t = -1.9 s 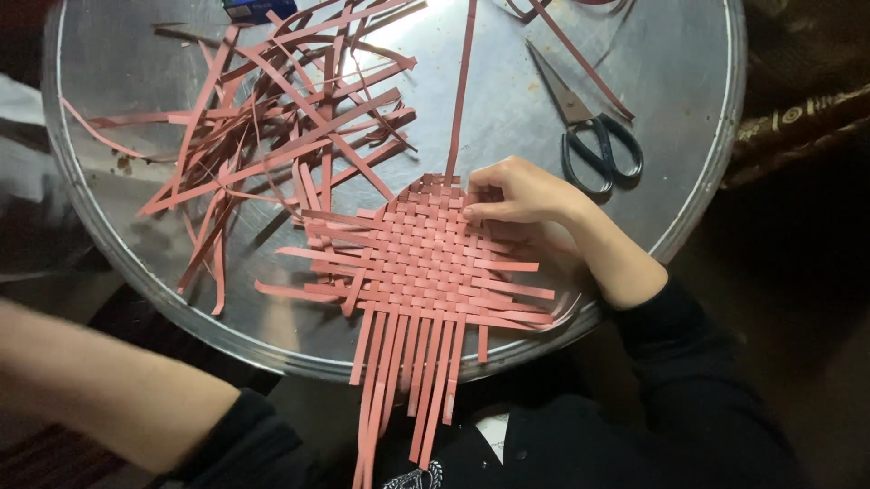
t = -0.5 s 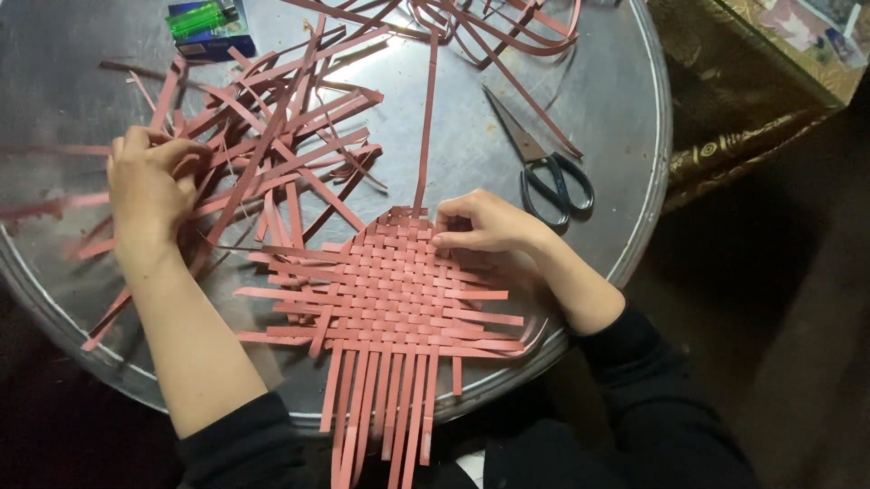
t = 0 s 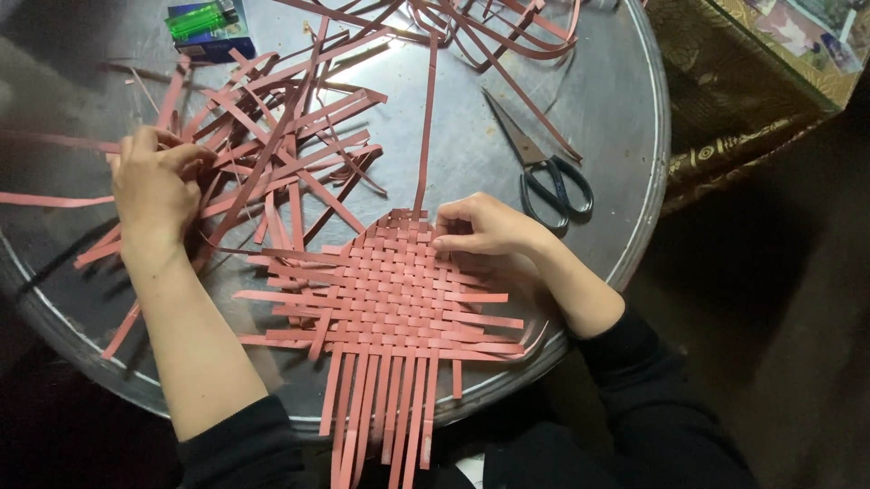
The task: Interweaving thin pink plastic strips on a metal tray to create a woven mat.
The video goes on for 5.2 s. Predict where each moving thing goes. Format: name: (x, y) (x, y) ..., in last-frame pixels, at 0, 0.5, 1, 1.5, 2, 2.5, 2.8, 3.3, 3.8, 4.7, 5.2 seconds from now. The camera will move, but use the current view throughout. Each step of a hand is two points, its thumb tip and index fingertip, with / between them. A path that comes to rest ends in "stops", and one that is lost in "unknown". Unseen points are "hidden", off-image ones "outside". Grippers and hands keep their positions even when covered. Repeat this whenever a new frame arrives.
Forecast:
single pink plastic strip: hidden (109, 85) (130, 74) (373, 147) (491, 109) (520, 119) (521, 131) (500, 186) (477, 128) (452, 115) (470, 117)
left hand: (196, 165)/(209, 151) (160, 92)/(167, 103) (90, 105)/(118, 92) (363, 202)/(372, 152) (420, 225)/(422, 205) (408, 261)/(414, 219) (408, 264)/(412, 226) (409, 260)/(421, 241) (413, 261)/(419, 235) (414, 246)/(419, 236) (404, 238)/(412, 236)
right hand: (433, 245)/(446, 244) (433, 246)/(444, 244) (435, 245)/(443, 244) (452, 206)/(435, 195) (434, 211)/(432, 202) (426, 212)/(424, 203) (427, 214)/(428, 204) (427, 216)/(424, 212) (426, 216)/(417, 208) (415, 215)/(420, 214) (419, 212)/(420, 211)

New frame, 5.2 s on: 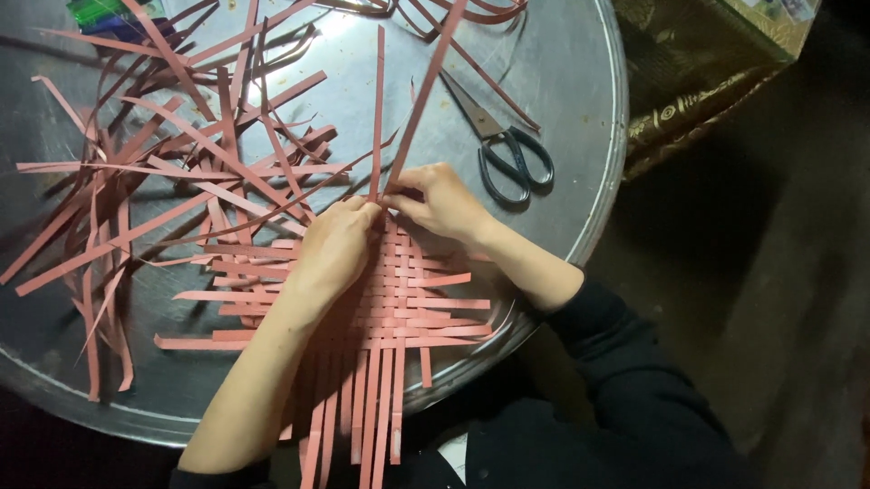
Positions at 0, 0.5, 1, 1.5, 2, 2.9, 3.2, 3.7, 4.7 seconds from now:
single pink plastic strip: (423, 95) (409, 94) (399, 97) (409, 100) (399, 99) (422, 104) (395, 106) (392, 104) (389, 102)
left hand: (367, 229)/(375, 226) (375, 234)/(375, 228) (377, 234)/(378, 216) (377, 237)/(365, 192) (377, 239)/(370, 196) (384, 236)/(377, 205) (381, 234)/(375, 206) (384, 233)/(377, 205) (376, 208)/(379, 196)
right hand: (377, 200)/(380, 199) (380, 207)/(390, 208) (387, 198)/(389, 206) (389, 211)/(385, 199) (386, 209)/(387, 206) (380, 209)/(384, 207) (387, 200)/(389, 202) (381, 199)/(382, 190) (390, 214)/(403, 163)

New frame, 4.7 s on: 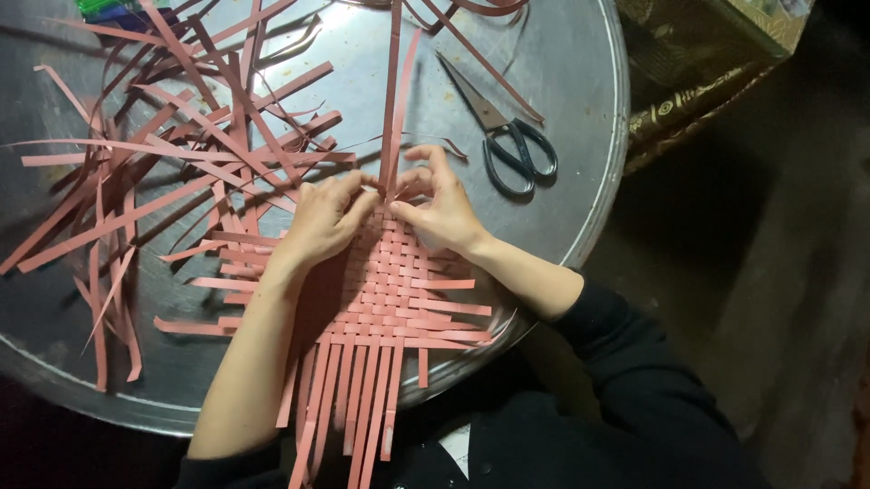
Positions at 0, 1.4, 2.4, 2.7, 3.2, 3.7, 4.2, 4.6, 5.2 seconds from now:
woven pink mat: (372, 285) (369, 290) (367, 279) (369, 264) (368, 261) (369, 262) (366, 266) stops
dark-handled scissors: (498, 126) (498, 126) (503, 136) (480, 205) (436, 253) (429, 251) (418, 246) (417, 251) (418, 243)
single pink plastic strip: (390, 92) (365, 108) (341, 91) (315, 75) (307, 70) (303, 71) (315, 75) (324, 76) (342, 83)
left hand: (377, 200)/(380, 188) (359, 213)/(369, 209) (357, 195)/(360, 188) (350, 186)/(359, 177) (344, 179)/(350, 171) (340, 180)/(348, 176) (343, 177)/(349, 175) (346, 181)/(352, 179) (353, 182)/(358, 176)
right hand: (391, 207)/(404, 155) (385, 210)/(390, 196) (530, 183)/(534, 154) (466, 264)/(480, 253) (444, 269)/(458, 307) (431, 263)/(450, 304) (424, 270)/(440, 299) (423, 260)/(434, 309) (417, 259)/(440, 303)

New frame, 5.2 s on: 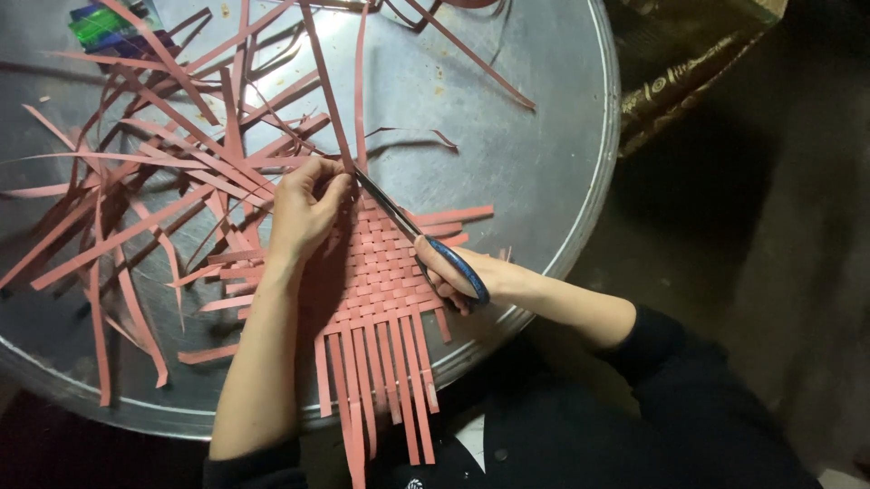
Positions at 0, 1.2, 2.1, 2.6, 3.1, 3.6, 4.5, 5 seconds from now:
dark-handled scissors: (413, 234) (486, 132) (487, 124) stops
single pink plastic strip: (326, 84) (340, 84) (351, 83) (347, 87) (363, 93) (371, 96) (369, 100) (377, 101)
left hand: (346, 180)/(350, 174) (353, 184)/(354, 172) (360, 184)/(364, 169) (347, 192)/(367, 189) (348, 188)/(366, 183) (345, 191)/(370, 182) (366, 226)/(372, 191) (369, 227)/(373, 195)
right hand: (414, 249)/(441, 292) (491, 164)/(517, 154) (374, 193)/(368, 186) (376, 196)/(367, 172) (381, 204)/(374, 193) (390, 221)/(374, 204) (379, 222)/(371, 209) (382, 217)/(379, 219)

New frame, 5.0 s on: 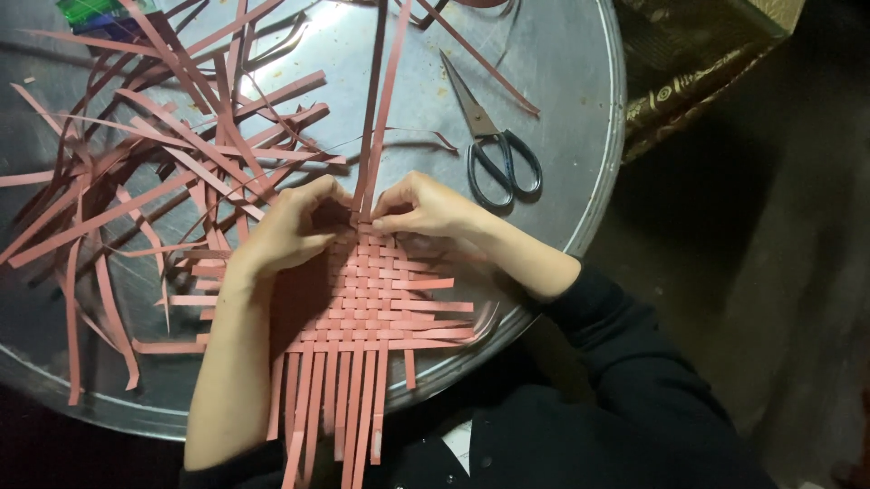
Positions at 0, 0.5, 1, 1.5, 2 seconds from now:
single pink plastic strip: (371, 106) (383, 108) (374, 112) (343, 121) (372, 111)
right hand: (371, 228)/(369, 229) (372, 230)/(370, 222) (369, 212)/(373, 201) (366, 212)/(364, 197) (363, 210)/(355, 198)

